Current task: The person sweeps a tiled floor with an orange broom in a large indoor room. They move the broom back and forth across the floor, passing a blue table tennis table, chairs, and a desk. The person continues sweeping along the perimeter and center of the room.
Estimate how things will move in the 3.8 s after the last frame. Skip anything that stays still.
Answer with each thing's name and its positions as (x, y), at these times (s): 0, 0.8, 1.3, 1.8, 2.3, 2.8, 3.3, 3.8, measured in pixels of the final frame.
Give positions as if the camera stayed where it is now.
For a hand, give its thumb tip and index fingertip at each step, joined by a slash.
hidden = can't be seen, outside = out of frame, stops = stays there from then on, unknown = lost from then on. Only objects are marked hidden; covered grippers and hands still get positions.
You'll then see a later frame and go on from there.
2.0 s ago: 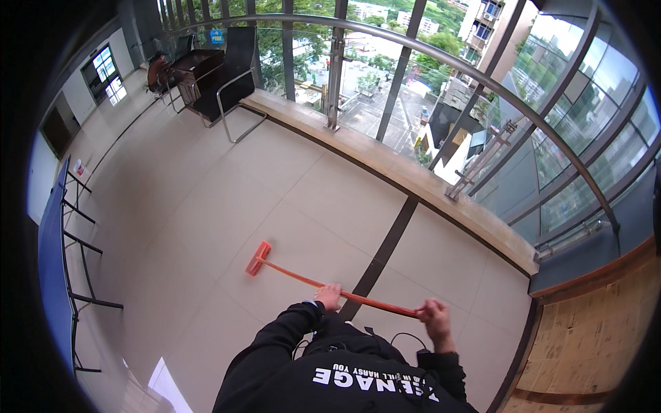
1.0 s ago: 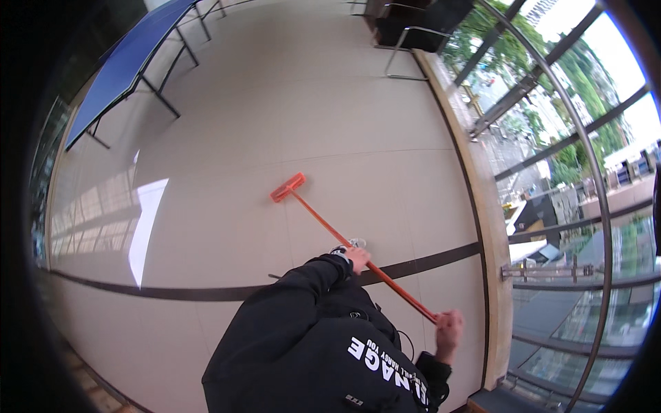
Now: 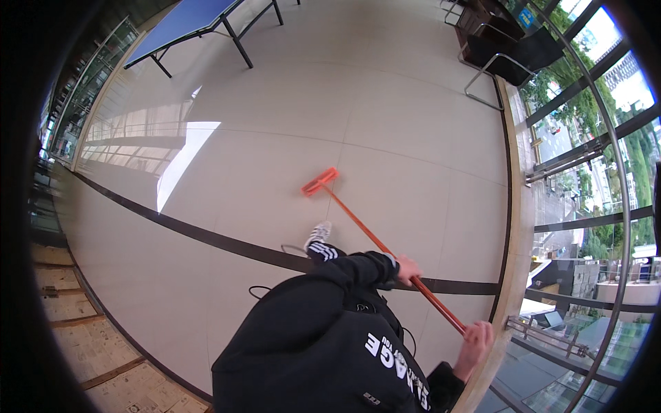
orange broom: (372, 236) (276, 171) (276, 170) (260, 171) (271, 176) (271, 174) (338, 206) (391, 258)
left hand: (408, 287)/(415, 279) (313, 201)/(313, 192) (327, 195)/(329, 184) (311, 202)/(311, 183) (320, 205)/(329, 189) (312, 211)/(321, 185) (355, 256)/(378, 244) (388, 294)/(411, 289)
right hand: (483, 325)/(478, 327) (362, 212)/(359, 213) (397, 168)/(393, 169) (349, 193)/(345, 190) (382, 181)/(377, 183) (365, 207)/(359, 202) (453, 325)/(435, 310) (459, 381)/(443, 379)

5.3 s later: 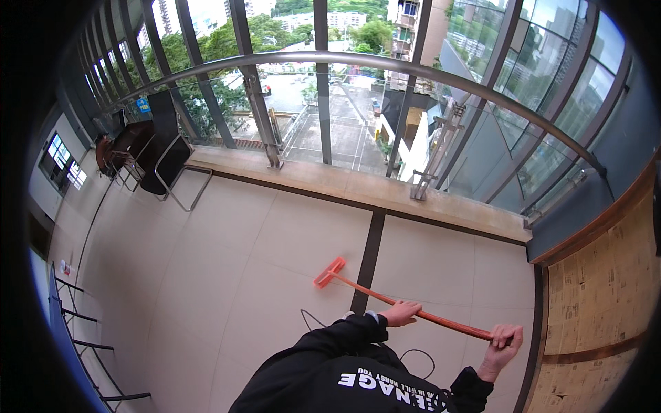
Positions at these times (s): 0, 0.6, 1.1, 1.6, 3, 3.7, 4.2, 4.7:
orange broom: (378, 296) (340, 262) (405, 264) (435, 260) (508, 271) (540, 272) (539, 274) (574, 294)
left hand: (413, 321)/(418, 311) (378, 292)/(379, 272) (432, 304)/(443, 292) (448, 293)/(451, 273) (506, 308)/(520, 295) (534, 302)/(540, 297) (531, 302)/(531, 285) (565, 322)/(572, 316)
right hand: (523, 327)/(508, 341) (457, 283)/(448, 294) (524, 308)/(513, 319) (533, 288)/(523, 298) (586, 303)/(581, 312) (602, 308)/(597, 316) (595, 290)/(592, 297) (619, 325)/(613, 332)

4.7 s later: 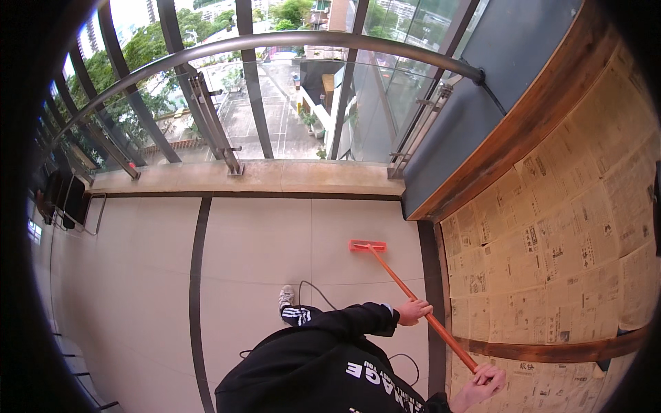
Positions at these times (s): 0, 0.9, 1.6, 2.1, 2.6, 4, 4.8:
orange broom: (403, 286) (301, 288) (261, 282) (282, 295) (233, 295) (210, 294) (268, 330)
left hand: (415, 321)/(428, 312) (339, 309)/(339, 288) (298, 293)/(296, 274) (328, 304)/(328, 289) (276, 303)/(269, 289) (254, 295)/(251, 284) (325, 335)/(321, 313)
right hand: (505, 370)/(488, 381) (436, 286)/(433, 297) (368, 259)/(364, 266) (403, 275)/(403, 277) (318, 290)/(315, 285) (284, 258)/(284, 259) (405, 336)/(399, 336)

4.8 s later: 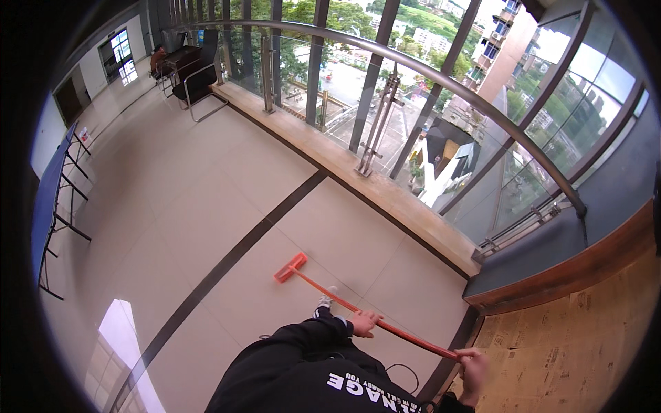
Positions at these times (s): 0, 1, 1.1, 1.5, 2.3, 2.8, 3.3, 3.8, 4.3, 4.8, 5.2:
orange broom: (340, 300) (234, 290) (229, 290) (258, 326) (264, 365) outside (261, 393) (275, 407) (186, 354) (184, 358) (149, 346)
left hand: (370, 337)/(381, 318) (269, 315)/(270, 297) (263, 316)/(263, 298) (301, 360)/(317, 350) (297, 389)/(311, 379) outside (292, 402)/(299, 395) outside (225, 371)/(225, 361) (225, 377)/(228, 368) (190, 359)/(185, 346)
right hand: (463, 357)/(458, 354) (318, 335)/(314, 329) (305, 341)/(302, 334) (401, 410)/(395, 405) outside unknown

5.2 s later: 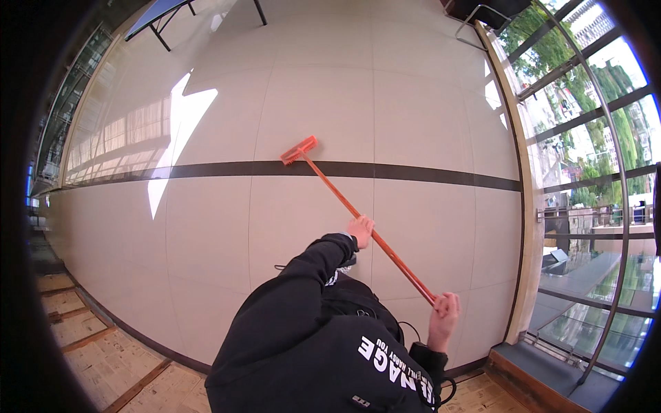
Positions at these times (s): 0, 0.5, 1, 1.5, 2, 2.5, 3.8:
orange broom: (345, 202) (430, 248) (413, 200) (446, 268) (439, 287) (430, 326) (452, 392)
left hand: (366, 241)/(373, 226) (435, 293)/(449, 285) (420, 248)/(426, 230) (434, 322)/(454, 312) (425, 332)/(440, 330) (400, 355)/(418, 351) (422, 411)/(426, 410)
right hand: (451, 296)/(446, 299) (514, 376)/(506, 374) (480, 312)/(475, 316) (500, 399)/(495, 396) outside outside outside

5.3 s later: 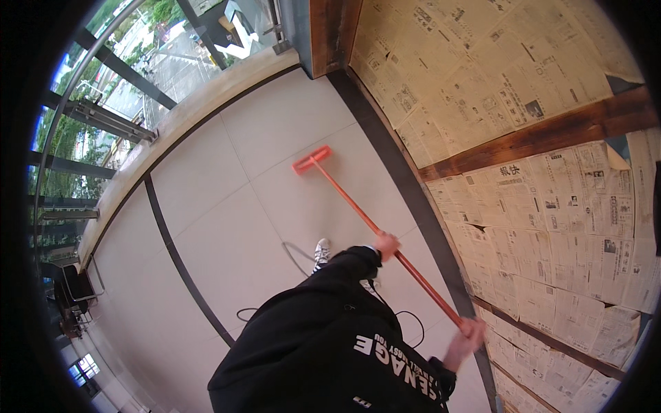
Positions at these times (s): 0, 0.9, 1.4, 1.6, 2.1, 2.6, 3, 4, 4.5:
orange broom: (366, 219) (444, 297) (446, 273) (457, 307) (454, 314) (422, 278) (435, 322) (411, 299) (399, 286)
left hand: (391, 253)/(392, 249) (438, 343)/(454, 336) (421, 301)/(437, 286) (434, 336)/(452, 329) (440, 338)/(447, 337) (407, 305)/(416, 299) (432, 356)/(442, 355) (418, 333)/(434, 329) (393, 313)/(404, 298)
right hand: (470, 322)/(469, 323) (499, 400)/(501, 396) (483, 368)/(481, 366) (489, 405)/(484, 402) outside/(488, 409) (474, 378)/(471, 374) outside (502, 405)/(502, 399) (468, 382)/(463, 378)

